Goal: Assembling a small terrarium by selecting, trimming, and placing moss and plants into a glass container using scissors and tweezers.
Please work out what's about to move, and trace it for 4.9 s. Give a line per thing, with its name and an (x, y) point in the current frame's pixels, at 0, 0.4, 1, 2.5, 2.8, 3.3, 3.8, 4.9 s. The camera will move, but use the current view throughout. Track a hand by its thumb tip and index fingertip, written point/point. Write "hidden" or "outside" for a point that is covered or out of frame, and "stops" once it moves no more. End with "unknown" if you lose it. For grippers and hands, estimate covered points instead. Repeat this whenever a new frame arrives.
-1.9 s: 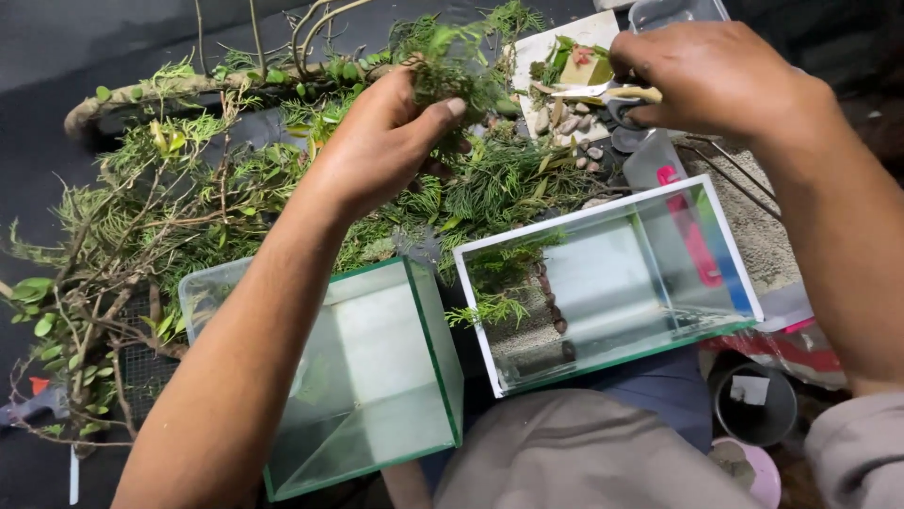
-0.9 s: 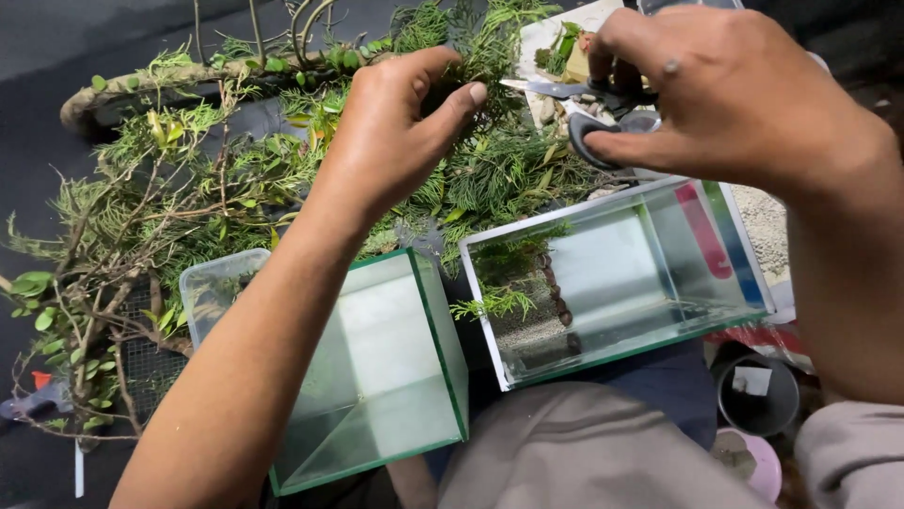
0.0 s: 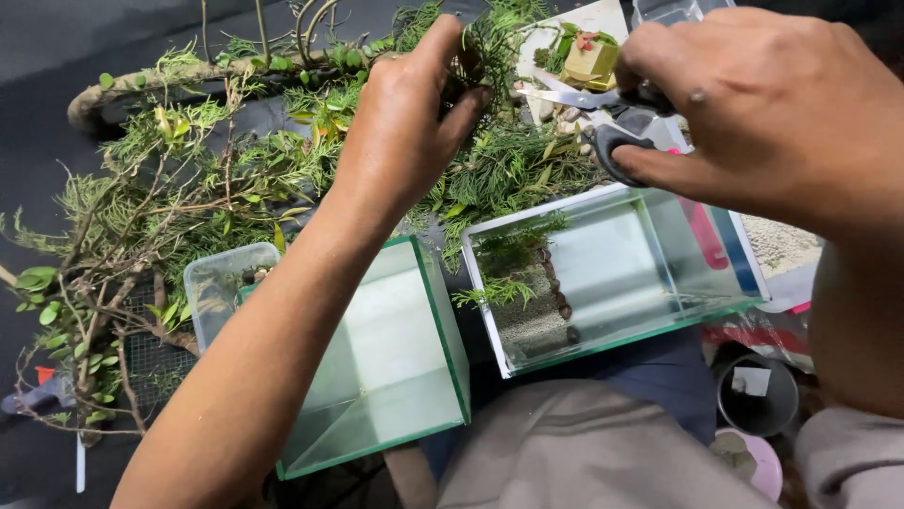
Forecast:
gray-handled scissors: (599, 107) (596, 103) (596, 101) (622, 90) (608, 91) (624, 46) (577, 63) (575, 56)
green conifer sprig with round base: (489, 59) (496, 65) (499, 68) (485, 50) (495, 43) (506, 51) (515, 46) (508, 51)
left hand: (486, 97)/(456, 69) (492, 107)/(465, 69) (492, 112)/(466, 75) (481, 47)/(464, 80) (487, 44)/(472, 80) (469, 36)/(485, 64) (479, 35)/(474, 49) (524, 70)/(517, 73)
right hand: (626, 155)/(652, 84) (616, 146)/(644, 71) (617, 142)/(623, 70) (654, 132)/(643, 45) (623, 147)/(640, 32) (631, 103)/outside (549, 123)/(598, 29) (541, 110)/outside

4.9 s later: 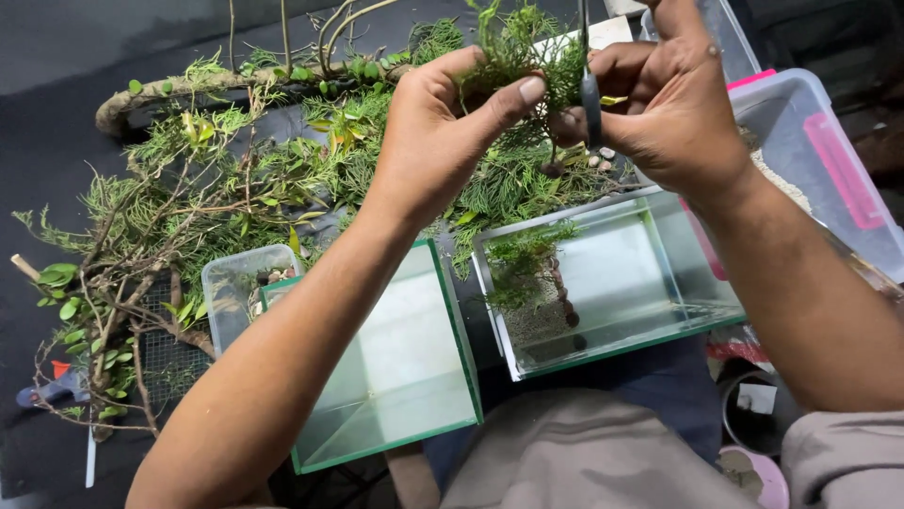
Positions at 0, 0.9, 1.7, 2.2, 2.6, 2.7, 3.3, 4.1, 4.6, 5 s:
gray-handled scissors: (588, 73) (621, 39) (585, 110) (579, 111) (577, 111) (577, 110) (574, 110) (577, 110) (580, 97) (584, 89)
green conifer sprig with round base: (525, 68) (514, 67) (512, 74) (518, 79) (511, 75) (511, 76) (509, 86) (504, 89) (494, 61) (492, 55)
left hand: (540, 86)/(534, 88) (536, 96)/(530, 89) (509, 107)/(487, 110) (512, 111)/(487, 124) (511, 106)/(490, 121) (513, 108)/(491, 126) (513, 108)/(487, 129) (505, 110)/(475, 125) (501, 81)/(483, 109) (502, 78)/(466, 113)
right hand: (554, 124)/(605, 10) (588, 86)/outside (562, 151)/(624, 85) (562, 153)/(613, 86) (563, 154)/(604, 84) (566, 152)/(604, 83) (582, 138)/(603, 78) (588, 141)/(599, 83) (559, 147)/(611, 65) (560, 136)/(619, 60)

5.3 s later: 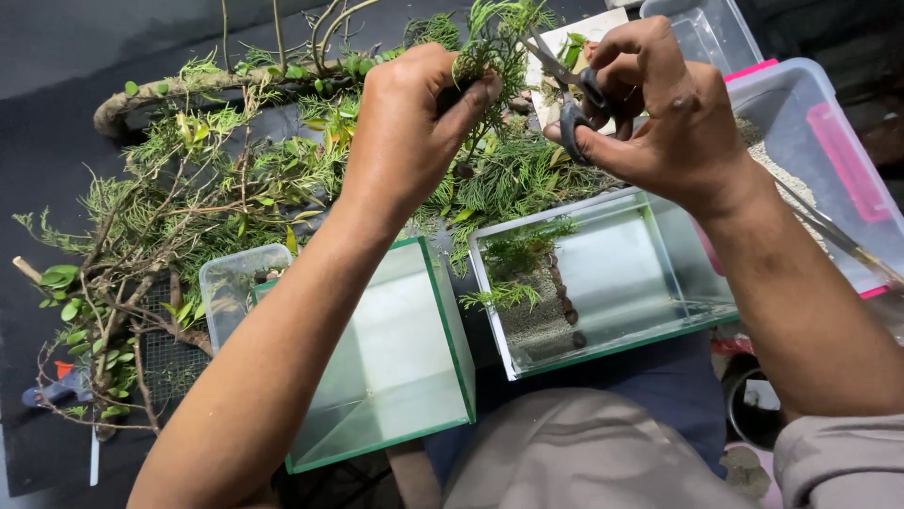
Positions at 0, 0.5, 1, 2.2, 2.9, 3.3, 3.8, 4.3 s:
gray-handled scissors: (573, 88) (579, 88) (577, 88) (565, 105) stops
right hand: (552, 130)/(606, 56) (576, 119)/(605, 58) (550, 137)/(609, 59) (567, 140)/(588, 78) (579, 138)/(589, 79) (567, 140)/(589, 80) (571, 142)/(586, 80) (578, 140)/(583, 86)

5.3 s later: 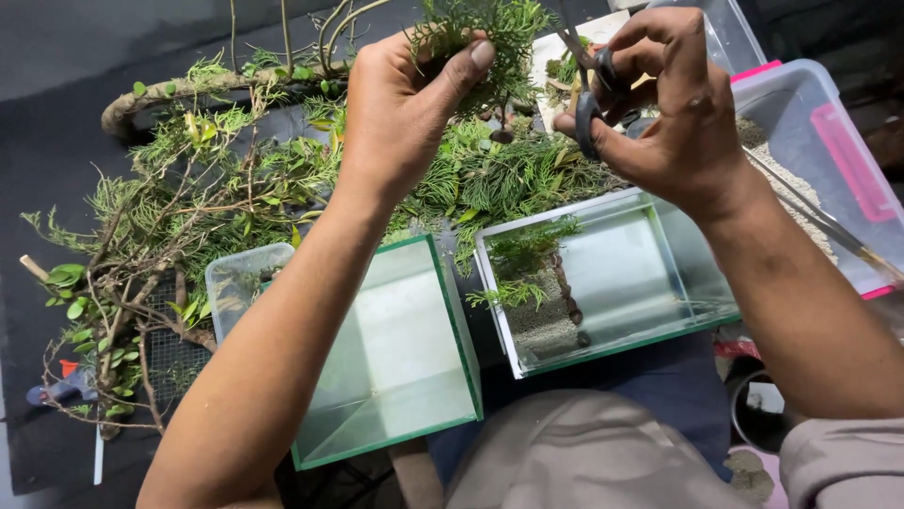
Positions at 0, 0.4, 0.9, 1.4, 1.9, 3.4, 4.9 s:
gray-handled scissors: (588, 73) (589, 76) (583, 91) (583, 84) (571, 106) (570, 115) (570, 123)
green conifer sprig with round base: (492, 45) (497, 50) (500, 55) (497, 59) (499, 65) (507, 63) (514, 68)
left hand: (488, 49)/(491, 47) (500, 61)/(499, 56) (506, 69)/(496, 79) (510, 74)/(502, 76) (519, 86)/(476, 72) (490, 47)/(492, 29) (505, 58)/(500, 33)
right hand: (556, 123)/(624, 46) (555, 124)/(620, 47) (555, 131)/(609, 55) (553, 128)/(612, 53) (554, 148)/(594, 71) (551, 156)/(590, 81) (547, 161)/(579, 94)

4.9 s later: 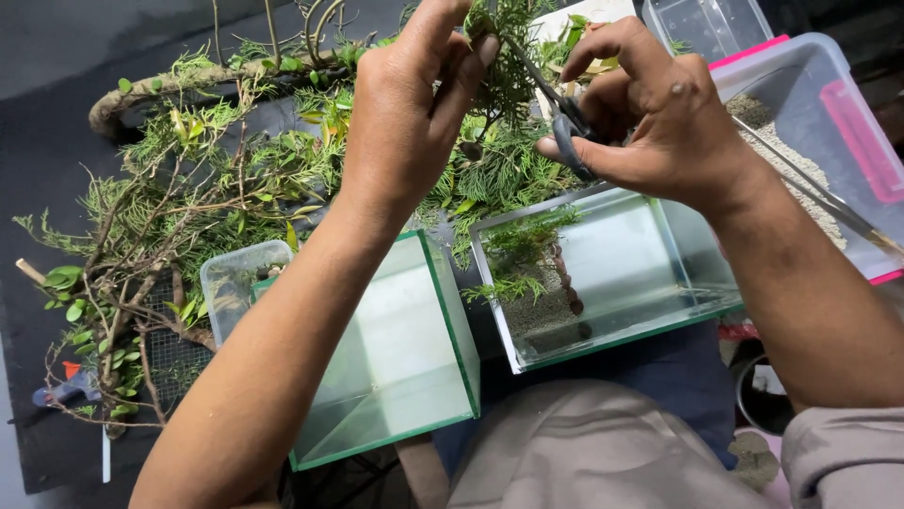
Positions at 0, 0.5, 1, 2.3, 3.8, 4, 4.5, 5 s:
gray-handled scissors: (562, 110) (564, 112) (566, 113) (570, 100) (570, 105) (568, 100) (642, 31) (641, 14)
green conifer sprig with round base: (500, 54) (508, 55) (512, 53) (510, 40) (519, 42) (517, 41) (508, 17) (511, 12)
left hand: (491, 43)/(484, 17) (495, 50)/(484, 47) (494, 52)/(478, 53) (502, 53)/(482, 59) (505, 52)/(485, 74) (504, 50)/(489, 65) (476, 27)/(468, 8) (492, 35)/(467, 24)
right hand: (539, 151)/(570, 79) (542, 154)/(570, 80) (543, 156)/(572, 85) (546, 144)/(584, 69) (551, 148)/(586, 73) (547, 143)/(590, 62) (608, 80)/(664, 8) (601, 55)/outside

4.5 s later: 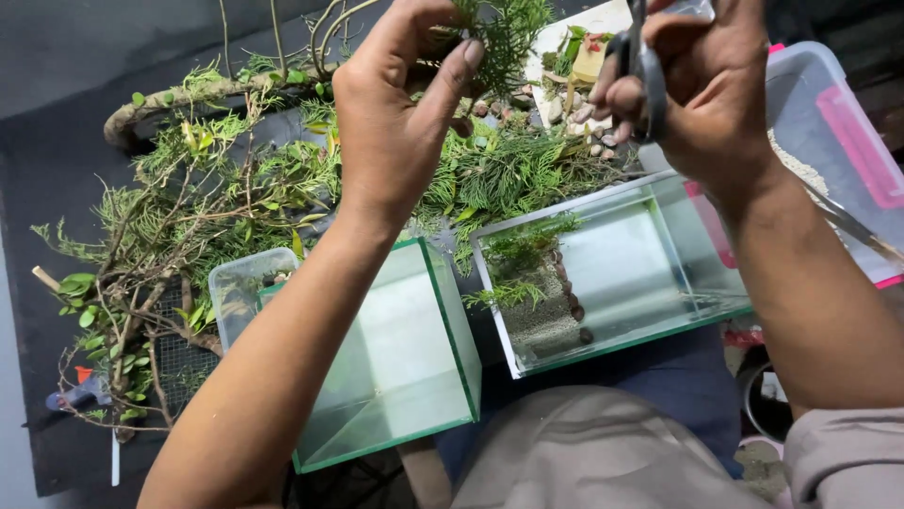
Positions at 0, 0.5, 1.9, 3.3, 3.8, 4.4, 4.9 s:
gray-handled scissors: (634, 45) (633, 30) (659, 33) (590, 64) (602, 58) (560, 137) (557, 125)
green conifer sprig with round base: (504, 35) (507, 30) (512, 66) (518, 59) (511, 52) (499, 36) (495, 36)
left hand: (474, 45)/(466, 27) (489, 52)/(465, 41) (503, 78)/(495, 73) (510, 73)/(509, 62) (501, 64)/(489, 67) (478, 43)/(465, 45) (477, 44)/(460, 42)
right hand: (603, 92)/(656, 24) (596, 68)/outside (601, 39)/(617, 51) (553, 110)/(610, 21) (563, 105)/outside (563, 178)/(569, 107) (564, 155)/(568, 98)

